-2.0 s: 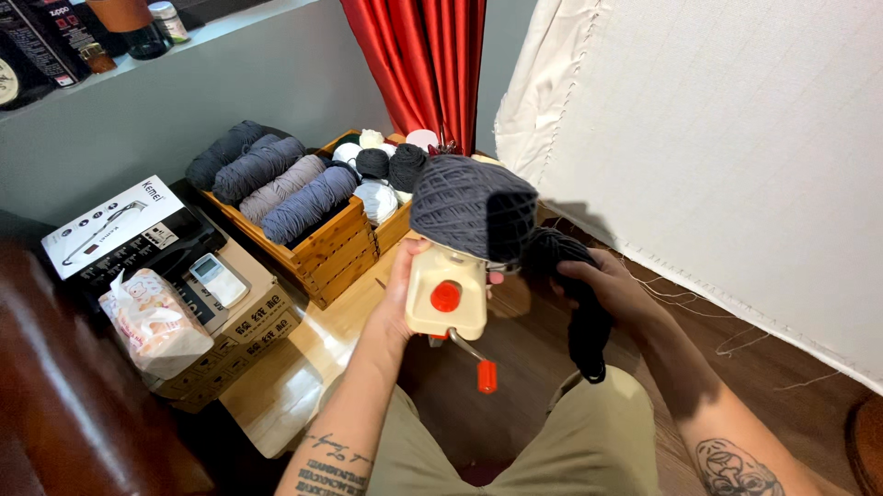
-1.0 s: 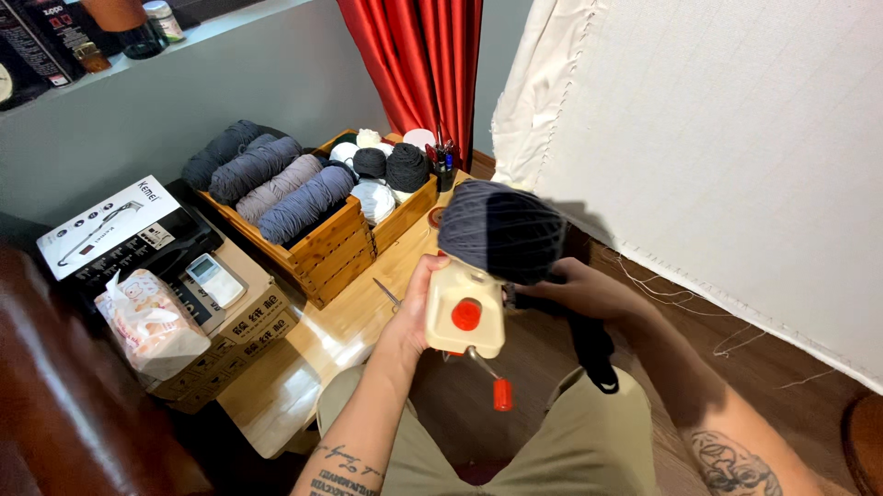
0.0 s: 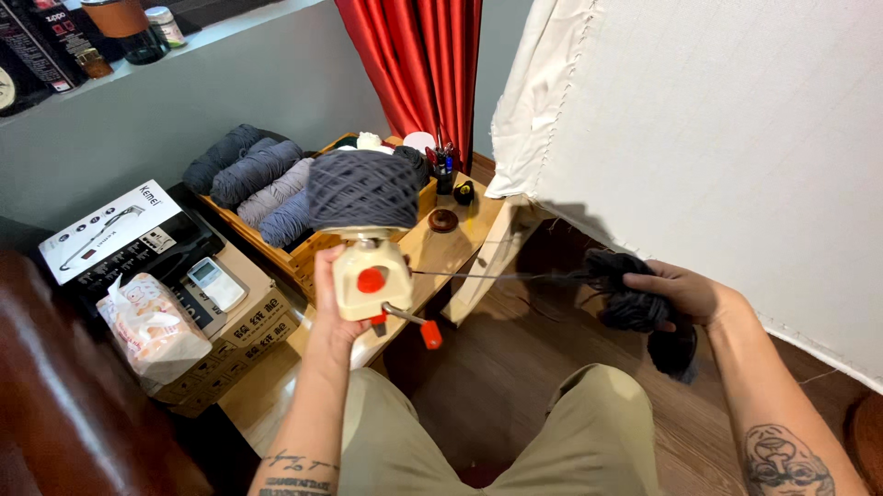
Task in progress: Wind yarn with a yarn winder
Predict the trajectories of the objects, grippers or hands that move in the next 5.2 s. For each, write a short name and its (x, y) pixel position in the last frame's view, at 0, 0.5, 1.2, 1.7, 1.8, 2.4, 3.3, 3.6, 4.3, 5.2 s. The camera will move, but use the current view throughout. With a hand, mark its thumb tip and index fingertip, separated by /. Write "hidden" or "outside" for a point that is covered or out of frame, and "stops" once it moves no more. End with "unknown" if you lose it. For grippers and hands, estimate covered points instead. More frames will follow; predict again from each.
cream and red yarn winder with gray yarn ball: (368, 255) (246, 229) (117, 199) (211, 197) (229, 196) (307, 208) (450, 296) (448, 294) (467, 305) (470, 310)
loose tangled bundle of dark yarn: (637, 303) (688, 306) (703, 306) (654, 289) (644, 287) (598, 294) (518, 381) (518, 381) hidden hidden
left hand: (341, 252)/(384, 249) (213, 229)/(254, 221) (77, 207)/(128, 194) (171, 201)/(203, 187) (191, 198)/(224, 185) (266, 214)/(308, 201) (429, 292)/(428, 293) (424, 296)/(431, 295) (449, 302)/(455, 297) (446, 310)/(453, 300)
right hand: (624, 278)/(628, 305) (666, 276)/(638, 286) (704, 326)/(695, 284) (627, 281)/(636, 283) (621, 275)/(604, 271) (571, 285)/(577, 260) (522, 263)/(509, 265) (497, 338)/(502, 342) (543, 285)/(542, 287) (533, 346)/(540, 356)

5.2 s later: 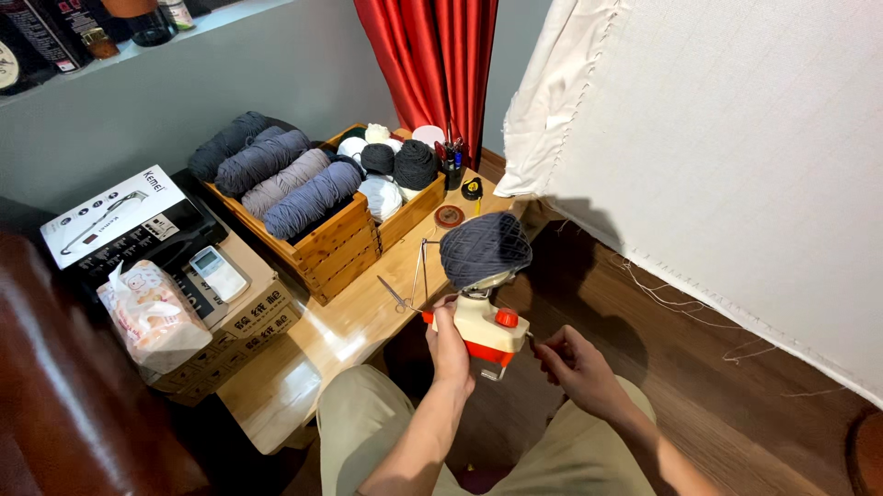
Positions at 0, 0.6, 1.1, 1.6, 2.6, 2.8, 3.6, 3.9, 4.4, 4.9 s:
cream and red yarn winder with gray yarn ball: (477, 309) (493, 316) (504, 320) (509, 323) (512, 340) (505, 336) (500, 332) (501, 336) (494, 342) (496, 345)
left hand: (454, 308)/(460, 298) (471, 306)/(479, 312) (489, 308)/(495, 320) (490, 311)/(498, 324) (497, 329)/(498, 324) (484, 321)/(490, 320) (472, 322)/(498, 338) (471, 325)/(501, 345) (461, 331)/(488, 354) (466, 335)/(494, 356)
right hand: (540, 349)/(547, 359) (542, 290)/(540, 273) (536, 309)/(532, 297) (561, 301)/(550, 302) (525, 280)/(530, 291) (546, 294)/(550, 296) (550, 305)/(547, 309) (528, 324)/(523, 319) (537, 314)/(539, 312) (560, 284)/(557, 287)

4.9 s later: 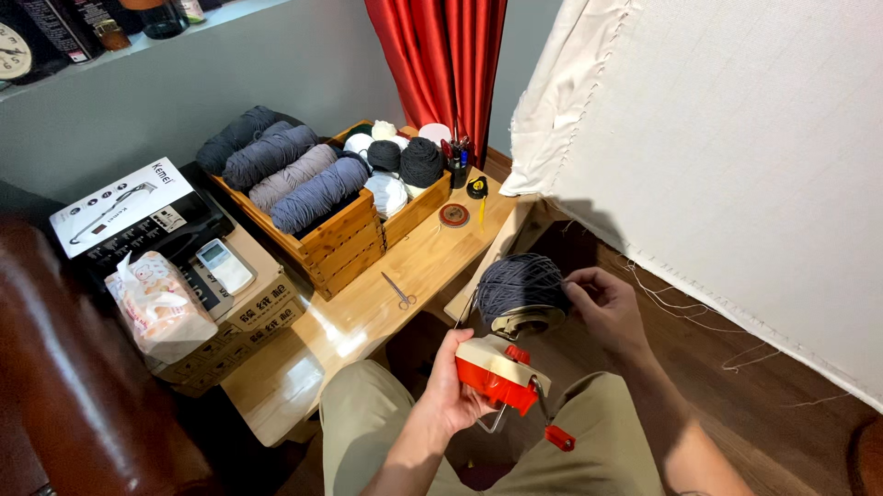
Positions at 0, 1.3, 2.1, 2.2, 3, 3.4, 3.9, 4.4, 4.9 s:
cream and red yarn winder with gray yarn ball: (502, 344) (504, 351) (498, 350) (501, 351) (534, 371) (539, 373) (533, 362) (492, 331) (479, 323)
left hand: (473, 333)/(500, 355) (479, 338)/(499, 355) (468, 336)/(494, 353) (471, 336)/(491, 358) (500, 346)/(523, 359) (503, 345)/(529, 348) (505, 339)/(519, 339) (467, 323)/(485, 329) (454, 318)/(472, 321)
right hand: (567, 285)/(564, 288) (527, 307)/(529, 305) (567, 295)/(556, 291) (562, 286)/(556, 282) (546, 307)/(540, 286) (550, 338)/(543, 325) (550, 365)/(541, 362) (559, 395)/(556, 393) (555, 367)/(550, 378)

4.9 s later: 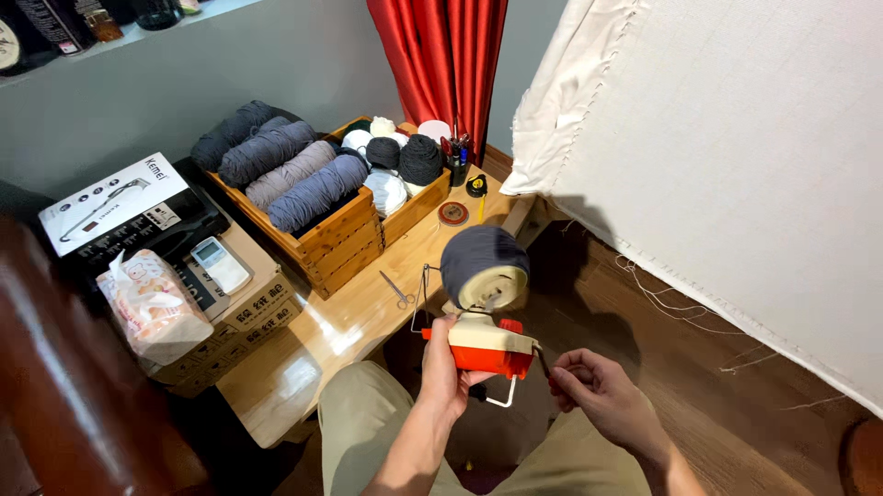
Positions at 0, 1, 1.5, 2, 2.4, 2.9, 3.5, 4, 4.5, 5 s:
cream and red yarn winder with gray yarn ball: (480, 324) (489, 334) (484, 325) (491, 324) (497, 327) (494, 326) (538, 359) (528, 352) (510, 327) (475, 281)
loose tangled bundle of dark yarn: (436, 366) (436, 366) (436, 366) (436, 366) (436, 366) (436, 366) (491, 299) (510, 320) (528, 340) (544, 359)
left hand: (455, 319)/(473, 322) (465, 330)/(475, 334) (459, 324)/(460, 329) (469, 328)/(468, 332) (473, 326)/(474, 333) (470, 326)/(472, 327) (504, 342)/(525, 341) (492, 334)/(483, 294) (471, 304)/(497, 300) (437, 260)/(469, 250)
right hand: (555, 368)/(551, 379) (556, 325)/(552, 328) (540, 402)/(546, 410) (561, 366)/(565, 373) (575, 316)/(575, 319) (557, 386)/(555, 388) (524, 324)/(522, 300) (522, 344)/(516, 311) (533, 360)/(520, 320) (565, 371)/(549, 317)

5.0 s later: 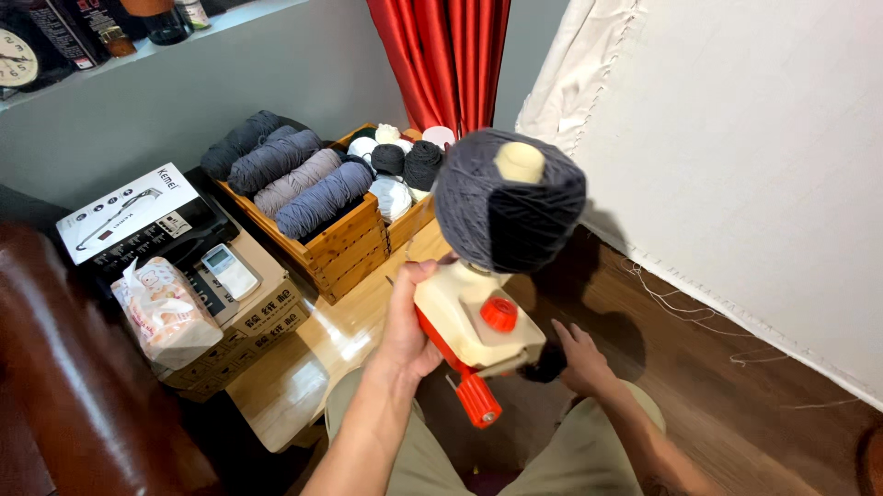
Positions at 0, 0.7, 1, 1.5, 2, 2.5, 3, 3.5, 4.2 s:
cream and red yarn winder with gray yarn ball: (476, 285) (501, 302) (489, 300) (499, 317) (494, 320) (494, 322) (494, 323) (498, 329) (537, 351)
loose tangled bundle of dark yarn: (548, 362) (497, 373) (497, 373) (497, 373) (497, 373) (497, 373) (497, 373) (497, 373) (479, 317)
left hand: (437, 265)/(469, 254) (472, 296)/(455, 270) (461, 297)/(462, 299) (473, 317)/(470, 317) (467, 319)/(463, 319) (467, 323)/(464, 322) (467, 325)/(464, 325) (471, 329)/(472, 327) (501, 338)/(500, 332)
right hand: (570, 374)/(553, 321) (598, 365)/(580, 365) (564, 385)/(565, 385) (587, 339)/(583, 338) (574, 355)/(569, 351) (564, 412)/(567, 413) (566, 406)/(572, 413) (571, 394)/(577, 403) (525, 344)/(517, 314)

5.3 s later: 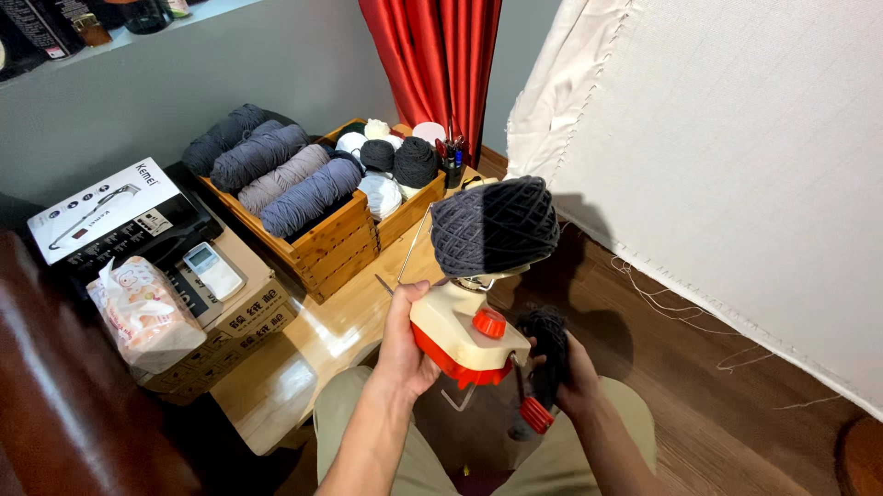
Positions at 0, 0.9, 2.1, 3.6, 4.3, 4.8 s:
cream and red yarn winder with gray yarn ball: (469, 299) (494, 326) (495, 325) (357, 266) (227, 248) (419, 285)
loose tangled bundle of dark yarn: (546, 355) (545, 344) (562, 368) (659, 327) (743, 386) (560, 358)
left hand: (424, 285)/(458, 289) (448, 312)/(488, 319) (448, 316)/(492, 320) (316, 268)/(359, 255) (187, 256)/(224, 240) (392, 280)/(402, 273)
right hand: (554, 324)/(531, 326) (530, 327)/(543, 342) (520, 324)/(525, 345) (644, 312)/(624, 296) (766, 362)/(774, 367) (569, 304)/(575, 287)

